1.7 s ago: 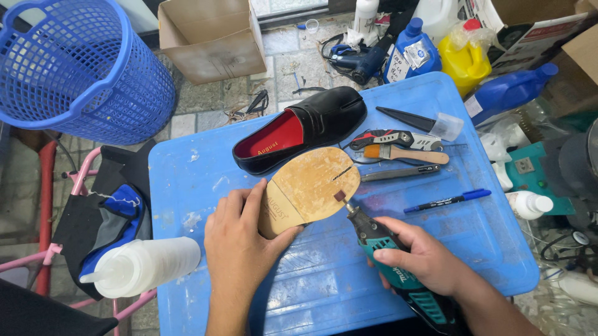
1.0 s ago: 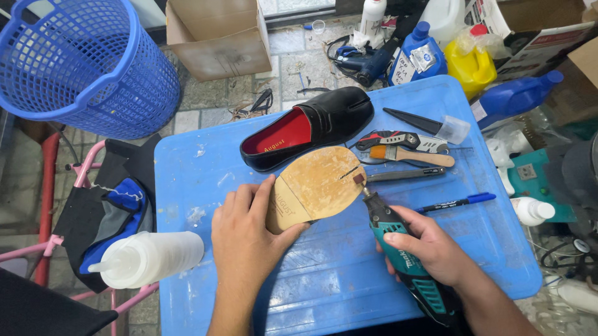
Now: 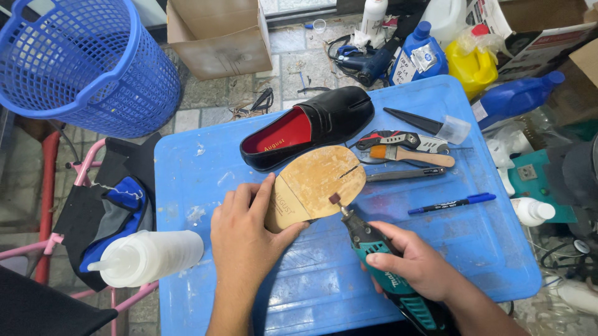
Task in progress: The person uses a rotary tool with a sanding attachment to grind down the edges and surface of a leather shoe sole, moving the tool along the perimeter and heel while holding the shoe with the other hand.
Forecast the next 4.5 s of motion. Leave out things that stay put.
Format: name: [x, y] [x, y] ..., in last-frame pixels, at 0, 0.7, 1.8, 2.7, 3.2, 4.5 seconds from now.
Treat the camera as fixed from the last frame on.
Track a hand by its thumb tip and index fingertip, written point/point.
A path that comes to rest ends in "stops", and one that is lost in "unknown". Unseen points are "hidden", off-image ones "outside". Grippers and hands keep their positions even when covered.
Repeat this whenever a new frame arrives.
teal and black rotary tool: [387, 271] [403, 261] [396, 263] [410, 255] [407, 255] [398, 261]
right hand: [371, 256]/[356, 238] [384, 245]/[367, 227] [375, 243]/[360, 231] [391, 229]/[373, 217] [386, 236]/[369, 221] [381, 237]/[365, 227]

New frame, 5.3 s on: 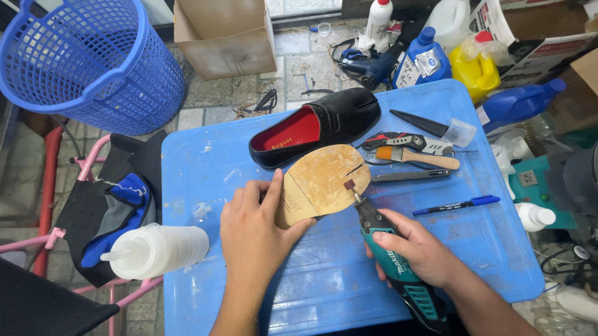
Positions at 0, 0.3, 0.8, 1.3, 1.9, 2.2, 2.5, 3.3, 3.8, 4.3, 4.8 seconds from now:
teal and black rotary tool: [396, 261] [383, 270] [409, 256] [395, 259] [383, 268] [389, 264] [389, 264] [391, 264] [388, 263] [379, 267] [379, 269]
right hand: [375, 235]/[364, 232] [366, 247]/[352, 236] [390, 235]/[376, 228] [370, 238]/[361, 233] [359, 249]/[351, 243] [362, 244]/[357, 241] [365, 245]/[358, 239] [369, 245]/[359, 238] [364, 243]/[357, 237] [355, 246]/[348, 242] [354, 250]/[348, 244]

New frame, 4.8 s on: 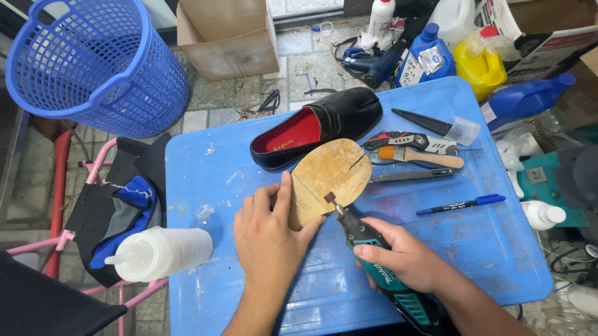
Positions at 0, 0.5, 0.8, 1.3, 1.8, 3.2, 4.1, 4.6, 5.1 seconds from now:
teal and black rotary tool: [383, 269] [383, 269] [382, 271] [383, 273] [382, 273] [385, 273] [385, 276] [431, 247] [434, 227]
right hand: [358, 250]/[352, 244] [357, 249]/[351, 247] [357, 251]/[350, 247] [357, 254]/[350, 249] [357, 254]/[352, 252] [361, 252]/[353, 250] [361, 257]/[354, 254] [410, 223]/[388, 214] [414, 200]/[389, 198]

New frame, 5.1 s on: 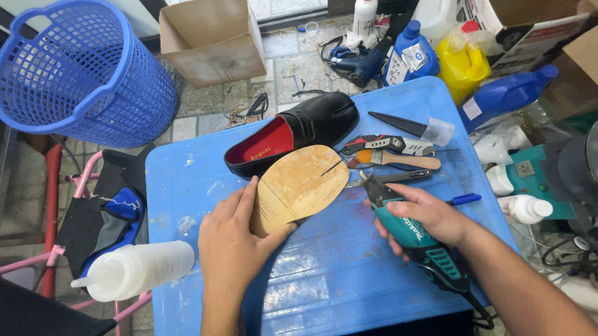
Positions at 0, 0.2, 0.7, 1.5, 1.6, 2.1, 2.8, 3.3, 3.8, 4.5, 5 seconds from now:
teal and black rotary tool: [411, 231] [409, 234] [406, 241] [388, 254] [388, 254] [382, 258] [380, 259] [372, 268] [372, 268] [379, 262] [385, 258]
right hand: [390, 205]/[368, 204] [385, 210]/[365, 208] [380, 214]/[360, 213] [364, 232]/[350, 230] [364, 232]/[350, 228] [358, 236]/[344, 232] [354, 236]/[342, 234] [349, 245]/[337, 241] [347, 244]/[337, 243] [354, 237]/[341, 234] [360, 234]/[348, 231]

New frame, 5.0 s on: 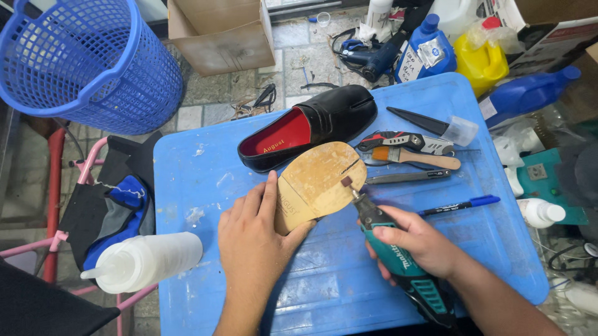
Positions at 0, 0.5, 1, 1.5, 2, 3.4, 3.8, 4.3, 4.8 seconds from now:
shoe with tan leather sole: [318, 186] [317, 186] [315, 187] [319, 195] [326, 202] [326, 201] [324, 201] [317, 196] [318, 197]
teal and black rotary tool: [401, 258] [404, 254] [433, 245] [459, 253] [466, 234] [464, 230] [464, 236] [462, 229] [466, 219]
left hand: [314, 225]/[270, 173] [312, 226]/[270, 173] [309, 231]/[270, 174] [305, 239]/[280, 174] [306, 246]/[290, 184] [307, 246]/[289, 183] [308, 245]/[289, 182] [298, 238]/[282, 174] [298, 241]/[282, 178]
right hand: [376, 232]/[362, 228] [378, 228]/[362, 225] [415, 218]/[390, 208] [440, 238]/[413, 215] [431, 243]/[414, 201] [432, 245]/[411, 202] [432, 248]/[409, 208] [434, 237]/[411, 196] [433, 234]/[407, 193]

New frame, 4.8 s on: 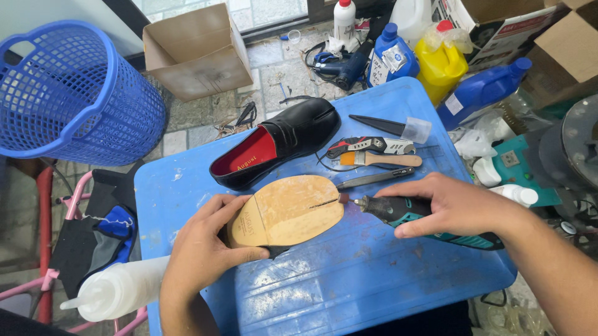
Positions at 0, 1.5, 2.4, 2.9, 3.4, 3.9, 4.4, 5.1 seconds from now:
teal and black rotary tool: [424, 219] [421, 231] [421, 225] [417, 237] [397, 239] [394, 234] stops
left hand: [267, 258]/[248, 198] [267, 257]/[248, 195] [268, 254]/[246, 197] [278, 256]/[247, 201] [282, 243]/[240, 203] stops
right hand: [395, 237]/[371, 200] [398, 249]/[370, 211] [392, 240]/[371, 201] [390, 239]/[371, 202] [375, 226]/[360, 202] [369, 219]/[356, 203] [362, 225]/[348, 205] [363, 221]/[352, 204]

